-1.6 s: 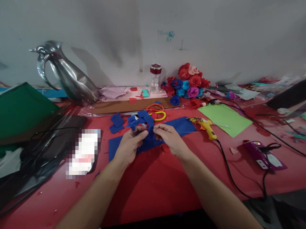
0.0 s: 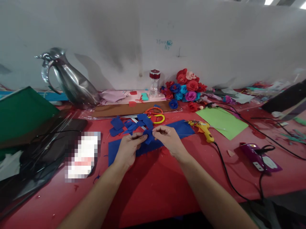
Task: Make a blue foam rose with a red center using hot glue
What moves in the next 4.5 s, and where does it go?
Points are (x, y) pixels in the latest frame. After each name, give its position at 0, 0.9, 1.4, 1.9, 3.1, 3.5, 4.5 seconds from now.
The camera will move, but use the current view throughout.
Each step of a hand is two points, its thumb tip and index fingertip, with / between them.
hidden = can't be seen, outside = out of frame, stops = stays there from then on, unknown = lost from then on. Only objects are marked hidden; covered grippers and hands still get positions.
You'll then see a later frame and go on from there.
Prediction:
blue foam petal: (149, 135) (152, 134) (150, 132) (152, 134) (165, 165) stops
yellow hot glue gun: (203, 128) (203, 128) (203, 128) (203, 128) (217, 127) (207, 152) (194, 171)
left hand: (151, 136)/(144, 138) (149, 134)/(147, 137) (148, 133)/(145, 134) (139, 127)/(136, 123) (162, 161)/(162, 160) (162, 161)/(160, 158) (162, 165)/(160, 159)
right hand: (152, 133)/(152, 134) (158, 129)/(156, 130) (154, 130)/(155, 130) (156, 131)/(156, 129) (206, 132)/(208, 131) (206, 160)/(203, 159) (189, 178)/(198, 190)

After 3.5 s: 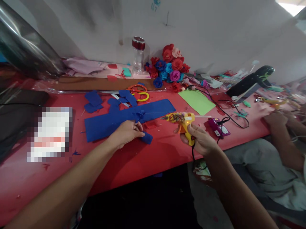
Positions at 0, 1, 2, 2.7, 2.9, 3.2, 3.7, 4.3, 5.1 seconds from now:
blue foam rose with red center: (138, 116) (138, 116) (138, 116) (138, 116) (138, 116) (138, 116) (130, 108) (125, 92) (128, 92)
blue foam petal: (147, 138) (148, 138) (147, 138) (147, 138) (147, 138) (147, 126) (140, 124) (142, 105) (142, 102)
yellow hot glue gun: (184, 122) (173, 138) (177, 132) (173, 140) (187, 125) (186, 100) (186, 105) stops
left hand: (145, 135)/(143, 131) (145, 138)/(143, 133) (144, 138)/(143, 133) (144, 137)/(142, 133) (144, 137)/(143, 132) (143, 125)/(141, 125) (138, 123)/(135, 118) (128, 106)/(130, 108) (127, 104)/(121, 110)
right hand: (183, 127)/(180, 129) (168, 145)/(175, 153) (171, 137)/(179, 145) (170, 147)/(180, 153) (179, 132)/(185, 133) (181, 98)/(183, 103) (136, 115)/(135, 118) (144, 100)/(143, 102) (145, 97)/(146, 97)

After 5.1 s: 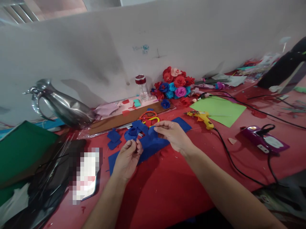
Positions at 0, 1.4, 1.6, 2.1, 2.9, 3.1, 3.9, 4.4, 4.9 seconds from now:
blue foam rose with red center: (133, 134) (136, 136) (137, 136) (138, 137) (139, 136) (139, 136) (140, 135) stops
left hand: (138, 140)/(134, 145) (144, 144)/(145, 153) (145, 144)/(145, 154) (146, 145)/(145, 154) (146, 145)/(143, 154) (147, 145)/(143, 153) (145, 144)/(141, 145) (145, 144)/(142, 143) (144, 145)/(140, 141)
right hand: (153, 129)/(154, 127) (151, 127)/(154, 129) (150, 128)/(152, 131) (151, 129)/(152, 131) (149, 131)/(151, 135) (148, 131)/(151, 135) (150, 132)/(151, 134) (152, 131)/(152, 133) (152, 132)/(153, 132)

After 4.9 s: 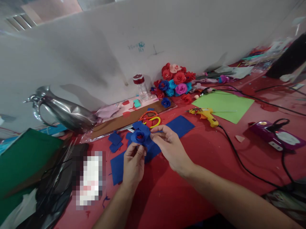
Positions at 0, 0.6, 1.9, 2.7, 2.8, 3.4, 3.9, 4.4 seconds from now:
right hand: (151, 135)/(152, 134) (154, 129)/(156, 129) (145, 141)/(148, 142) (152, 132)/(153, 135) (151, 133)/(153, 134) (158, 134)/(150, 137) (152, 136)/(147, 142) (150, 138)/(149, 140)

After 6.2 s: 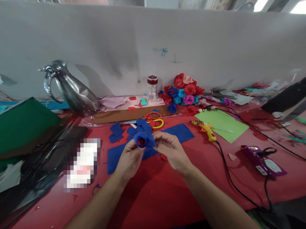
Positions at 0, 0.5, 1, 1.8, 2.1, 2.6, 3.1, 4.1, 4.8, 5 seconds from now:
blue foam rose with red center: (142, 141) (142, 138) (141, 137) (141, 136) (141, 136) (142, 136) (142, 135) (146, 137) (148, 132) (148, 132)
right hand: (150, 147)/(152, 144) (153, 143)/(154, 143) (153, 144)/(156, 144) (150, 145)/(154, 145) (149, 147)/(153, 148) (150, 144)/(154, 147) (148, 144)/(153, 146) (155, 137)/(157, 143) (147, 142)/(147, 142) (148, 141)/(147, 142)

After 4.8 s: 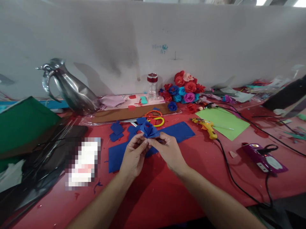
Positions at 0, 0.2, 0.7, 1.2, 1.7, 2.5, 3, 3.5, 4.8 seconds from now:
blue foam rose with red center: (149, 130) (149, 130) (148, 130) (145, 132) (145, 132) (142, 137) (143, 138) (143, 134) (147, 134)
left hand: (148, 142)/(143, 136) (149, 141)/(143, 136) (147, 140)/(144, 137) (145, 140)/(143, 141) (148, 142)/(144, 139) (147, 143)/(144, 141) (149, 143)/(144, 143) (148, 140)/(147, 140) (148, 140)/(147, 141)
right hand: (148, 141)/(147, 140) (148, 139)/(148, 140) (148, 140)/(148, 142) (147, 142)/(146, 144) (148, 142)/(147, 145) (149, 144)/(146, 146) (152, 137)/(154, 141) (151, 138)/(152, 143) (148, 144)/(150, 143)

